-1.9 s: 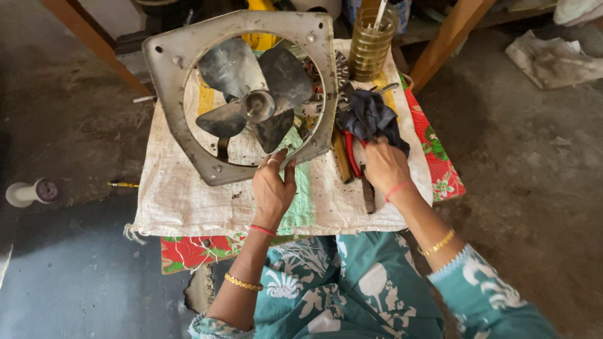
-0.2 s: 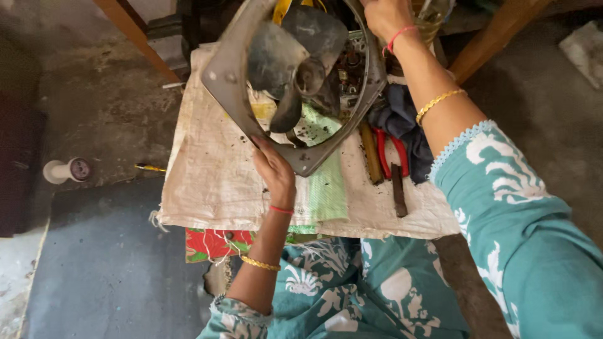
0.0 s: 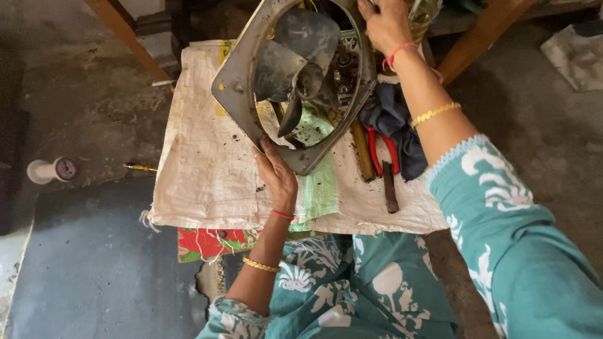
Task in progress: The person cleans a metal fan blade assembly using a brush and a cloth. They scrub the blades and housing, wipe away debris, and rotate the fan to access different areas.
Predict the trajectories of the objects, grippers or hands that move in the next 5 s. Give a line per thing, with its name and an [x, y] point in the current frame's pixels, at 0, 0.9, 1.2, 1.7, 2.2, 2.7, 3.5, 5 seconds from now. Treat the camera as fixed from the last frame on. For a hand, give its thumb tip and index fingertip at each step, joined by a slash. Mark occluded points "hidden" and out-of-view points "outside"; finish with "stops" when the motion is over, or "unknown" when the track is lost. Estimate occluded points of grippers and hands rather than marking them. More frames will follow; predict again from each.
yellow-handled scraping knife: hidden [404, 121] [384, 140] [386, 131] [384, 123] [389, 124] [381, 133] [386, 133]
left hand: [271, 145]/[270, 142] [295, 147]/[285, 139] [293, 146]/[282, 138] [294, 145]/[286, 138] [294, 146]/[288, 140] stops

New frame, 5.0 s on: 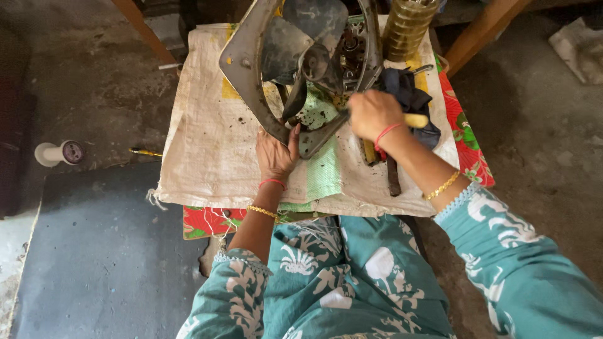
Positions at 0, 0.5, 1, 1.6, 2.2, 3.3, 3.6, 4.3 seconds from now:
metal fan assembly with housing: [307, 61] [307, 60] [307, 60] [310, 63] [308, 62] [308, 58] [313, 59] [322, 46]
yellow-handled scraping knife: [386, 116] [386, 109] [365, 129] [358, 140] [376, 128] [415, 125] [411, 106] [417, 102]
left hand: [297, 126]/[292, 122] [297, 125]/[292, 122] [297, 125]/[292, 122] [299, 126]/[292, 121] [297, 125]/[292, 120] [298, 126]/[291, 125] [296, 130]/[268, 117] outside
right hand: [360, 115]/[358, 115] [357, 114]/[354, 111] [345, 129]/[334, 124] [336, 135]/[334, 131] [354, 123]/[348, 117] [400, 122]/[398, 113] [399, 108]/[406, 97] [402, 89]/[402, 78]

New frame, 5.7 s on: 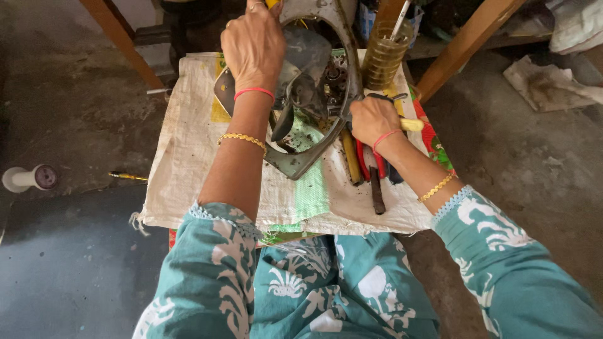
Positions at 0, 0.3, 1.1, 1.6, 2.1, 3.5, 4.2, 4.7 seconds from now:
metal fan assembly with housing: [298, 87] [295, 86] [294, 87] [293, 85] [293, 86] [280, 81] [268, 90] [267, 74]
yellow-handled scraping knife: [382, 121] [382, 109] [375, 107] [376, 92] [368, 115] [400, 129] [396, 149] hidden
left hand: [266, 8]/[255, 16] [273, 4]/[257, 20] [266, 12]/[257, 24] [265, 13]/[259, 28] [268, 12]/[260, 29] [225, 13]/[213, 37] outside/[195, 30] outside/[178, 39]
right hand: [363, 115]/[362, 115] [360, 103]/[360, 107] [354, 108]/[352, 109] [353, 104]/[354, 103] [349, 109]/[351, 112] [386, 117]/[391, 110] [362, 67]/[341, 68] [370, 18]/[343, 19]

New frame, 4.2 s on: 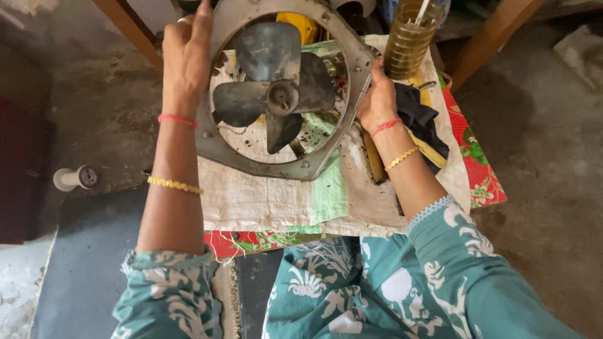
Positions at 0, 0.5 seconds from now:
metal fan assembly with housing: [278, 92] [275, 76]
left hand: [202, 7]/[200, 39] [174, 5]/[182, 52]
right hand: [378, 57]/[356, 59] [385, 2]/[356, 6]

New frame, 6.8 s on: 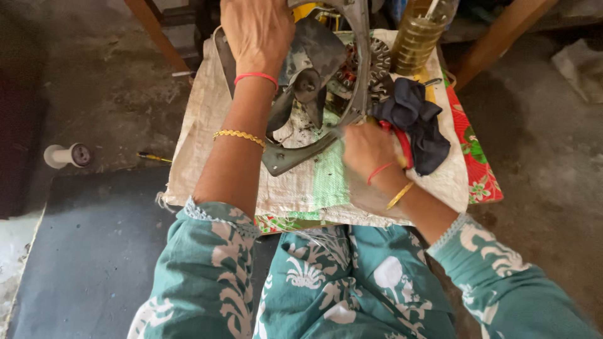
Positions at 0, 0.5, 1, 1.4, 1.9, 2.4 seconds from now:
yellow-handled scraping knife: [369, 146] [348, 147] [336, 153] [340, 155] [399, 96] [383, 115]
right hand: [347, 140]/[347, 137] [343, 140]/[340, 137] [326, 150]/[322, 144] [330, 152]/[331, 150] [380, 89]/[380, 90] [364, 115]/[362, 118]

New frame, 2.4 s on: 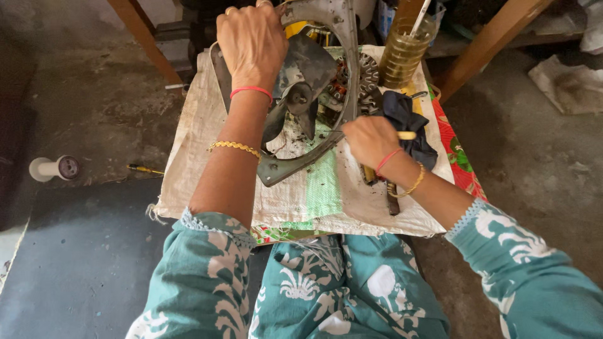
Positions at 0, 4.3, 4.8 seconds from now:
yellow-handled scraping knife: [373, 133] [340, 142] [346, 137]
right hand: [355, 133]/[354, 135] [324, 144]/[331, 134] [332, 139]/[336, 131]

